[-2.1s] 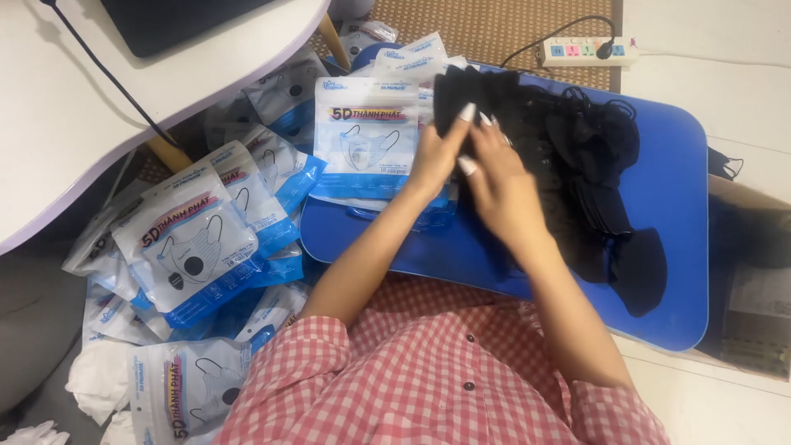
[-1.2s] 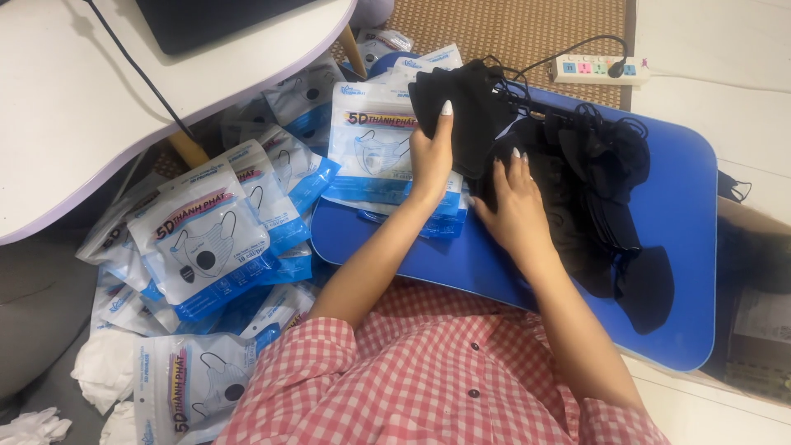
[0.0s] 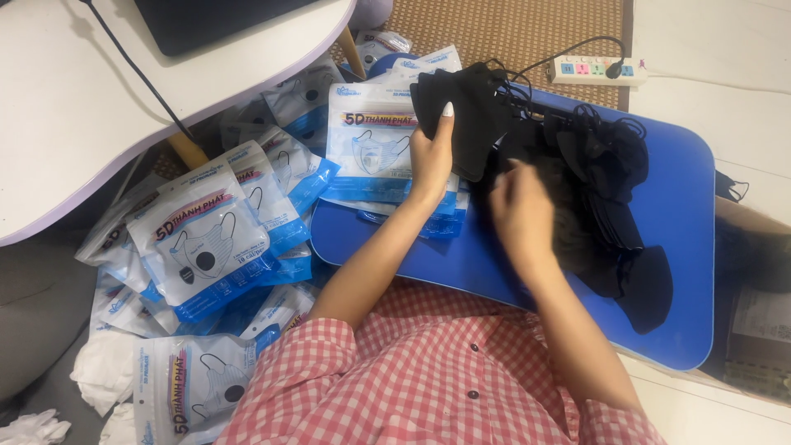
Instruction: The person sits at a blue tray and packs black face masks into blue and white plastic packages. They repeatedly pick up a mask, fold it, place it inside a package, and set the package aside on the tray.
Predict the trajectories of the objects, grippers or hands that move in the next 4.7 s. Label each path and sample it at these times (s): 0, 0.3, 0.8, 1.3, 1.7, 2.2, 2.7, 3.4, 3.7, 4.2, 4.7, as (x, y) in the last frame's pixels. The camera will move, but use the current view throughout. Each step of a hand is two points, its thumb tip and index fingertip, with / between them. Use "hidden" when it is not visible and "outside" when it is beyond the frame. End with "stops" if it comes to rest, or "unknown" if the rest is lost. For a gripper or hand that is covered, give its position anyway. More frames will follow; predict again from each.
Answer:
stack of black face masks: (465, 115) (467, 114) (481, 126) (488, 126) (489, 125) (494, 126) (510, 140) (482, 118) (479, 116) (482, 118) (486, 123)
black face mask: (525, 155) (598, 108) (589, 102) (493, 121) hidden hidden hidden hidden hidden hidden hidden
black face mask: hidden hidden hidden hidden (629, 83) (513, 120) hidden hidden hidden hidden hidden
left hand: (453, 101)/(446, 110) (450, 108)/(451, 117) (467, 115)/(460, 122) (471, 119)/(479, 124) (478, 112)/(471, 114) (477, 104)/(483, 111) (492, 117)/(498, 117) (474, 95)/(469, 107) (469, 100)/(464, 104) (473, 94)/(463, 102) (471, 115)/(476, 112)
right hand: (502, 182)/(511, 167) (634, 157)/(634, 160) (649, 135)/(645, 134) (478, 178)/(480, 156) (588, 147)/(583, 111) (501, 171)/(493, 153) (471, 171)/(479, 204) (513, 162)/(532, 153) (487, 210)/(519, 168) (495, 210)/(509, 177) (614, 161)/(626, 132)

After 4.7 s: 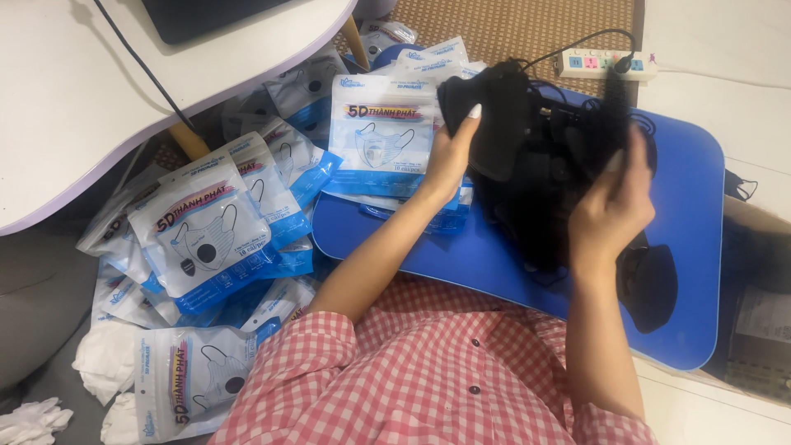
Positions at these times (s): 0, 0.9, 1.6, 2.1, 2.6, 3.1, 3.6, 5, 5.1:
stack of black face masks: (491, 117) (477, 108) (484, 115) (485, 114) (485, 115) (505, 127) (470, 106) (479, 115) (479, 115)
black face mask: hidden hidden hidden (569, 164) (621, 125) (515, 121) hidden hidden hidden
left hand: (475, 109)/(481, 107) (466, 87)/(451, 104) (473, 92)/(459, 107) (464, 105)/(467, 107) (466, 106)/(468, 110) (494, 100)/(505, 114) (459, 89)/(446, 105) (468, 94)/(454, 107) (469, 95)/(455, 108)
right hand: (622, 158)/(636, 129) (497, 200)/(532, 161) (507, 190)/(503, 184) (594, 162)/(590, 133) (646, 140)/(714, 111) (519, 166)/(493, 150) (497, 199)/(527, 156) (529, 207)/(543, 178) (528, 207)/(545, 178)

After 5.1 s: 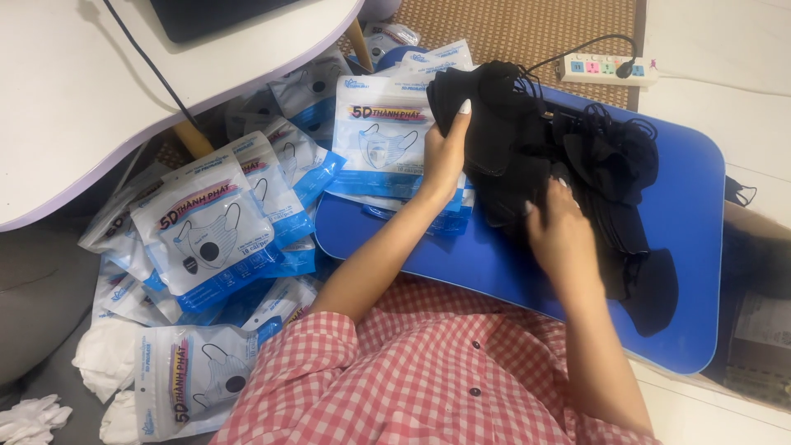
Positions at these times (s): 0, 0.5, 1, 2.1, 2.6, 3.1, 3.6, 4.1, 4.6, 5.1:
stack of black face masks: (484, 116) (487, 117) (488, 118) (499, 125) (513, 125) (517, 124) (518, 128) (506, 130) (500, 106) (526, 165)
black face mask: hidden hidden hidden (605, 103) (492, 119) (495, 117) (503, 116) (506, 125) hidden hidden
left hand: (475, 96)/(460, 109) (477, 95)/(462, 106) (479, 95)/(465, 107) (487, 114)/(492, 109) (487, 116)/(489, 116) (489, 119)/(492, 119) (488, 121)/(493, 120) (480, 112)/(484, 115) (482, 91)/(473, 92) (497, 122)/(520, 102)
right hand: (531, 208)/(549, 180) (482, 226)/(501, 188) (495, 208)/(503, 173) (632, 147)/(652, 113) (516, 154)/(521, 151) (501, 165)/(511, 134) (522, 154)/(509, 131) (536, 154)/(520, 137) (552, 157)/(592, 135) (502, 193)/(496, 166)

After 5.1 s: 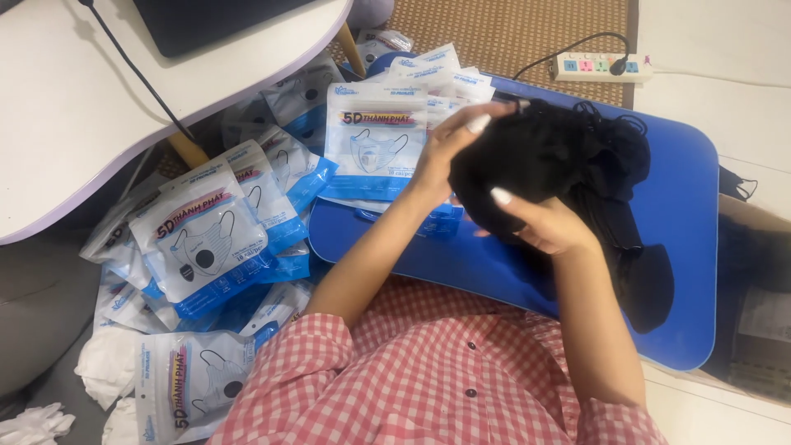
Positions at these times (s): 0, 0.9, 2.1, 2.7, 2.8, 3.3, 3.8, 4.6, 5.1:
stack of black face masks: (513, 163) (516, 154) (539, 167) (534, 164) (534, 164) (536, 165) (519, 149) (572, 164) (571, 165)
blue and white plastic mask package: (374, 142) (374, 142) (374, 142) (374, 142) (374, 142) (419, 169) (494, 139) (530, 169) (531, 155)
left hand: (481, 122)/(503, 102) (482, 143)/(480, 154) (368, 43)/(341, 13) (335, 37)/outside (385, 99)/(374, 71) (398, 135)/(395, 124) (488, 169)/(486, 175) outside (508, 204)/(512, 160)
right hand: (490, 192)/(485, 166) (491, 189)/(532, 124) (533, 173)/(522, 171) (528, 174)/(518, 170) (527, 175)/(516, 172) (521, 173)/(525, 171) (513, 156)/(511, 151) (555, 173)/(553, 156) (524, 147)/(551, 150)

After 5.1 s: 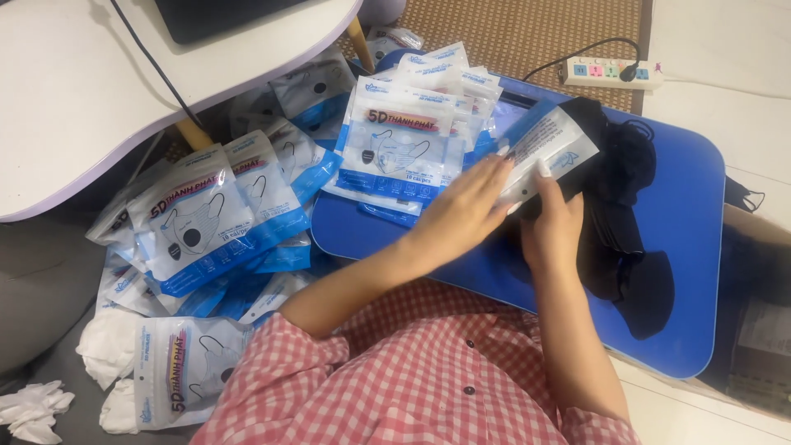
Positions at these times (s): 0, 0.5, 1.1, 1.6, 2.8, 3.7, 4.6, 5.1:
stack of black face masks: (575, 167) (565, 173) (558, 180) (549, 180) (542, 175) (537, 174) hidden hidden
blue and white plastic mask package: (534, 155) (534, 149) (536, 132) (531, 132) (531, 100) (515, 105) (533, 141) (533, 128)
left hand: (510, 204)/(515, 159) (505, 203)/(508, 160) (512, 194)/(510, 146) (494, 176)/(503, 142) (495, 158)/(504, 122) (493, 156)/(504, 112) (548, 239)/(563, 178) (460, 134)/(482, 122)
right hand: (527, 146)/(555, 151) (519, 149)/(549, 154) (507, 151)/(536, 146) (503, 172)/(526, 158) (527, 197)/(534, 178) (526, 200)/(527, 188) (536, 212)/(544, 191) (588, 165)/(581, 133)

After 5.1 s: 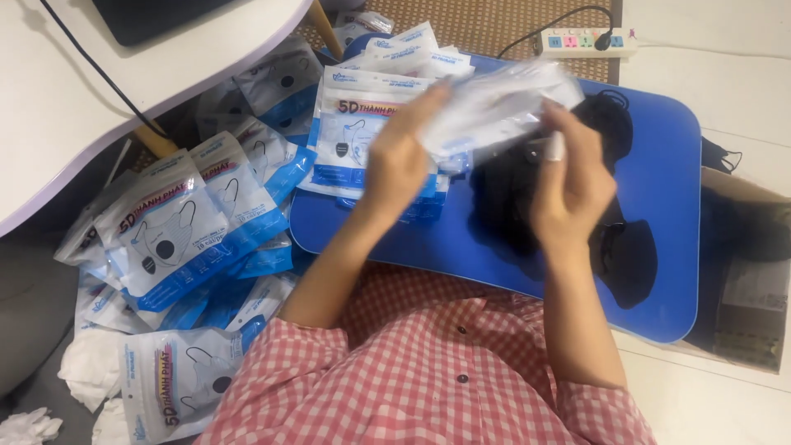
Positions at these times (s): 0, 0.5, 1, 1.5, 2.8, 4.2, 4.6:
blue and white plastic mask package: (501, 109) (205, 217) stops
black face mask: hidden hidden hidden hidden (466, 101) (461, 96) (482, 117)
black face mask: hidden hidden hidden hidden hidden (516, 118) (502, 129)
right hand: (556, 144)/(548, 111) (616, 137)/(618, 116) (550, 152)/(565, 134) (568, 153)/(576, 145) (543, 124)/(549, 129) (545, 102)/(548, 109) (497, 120)/(487, 121)

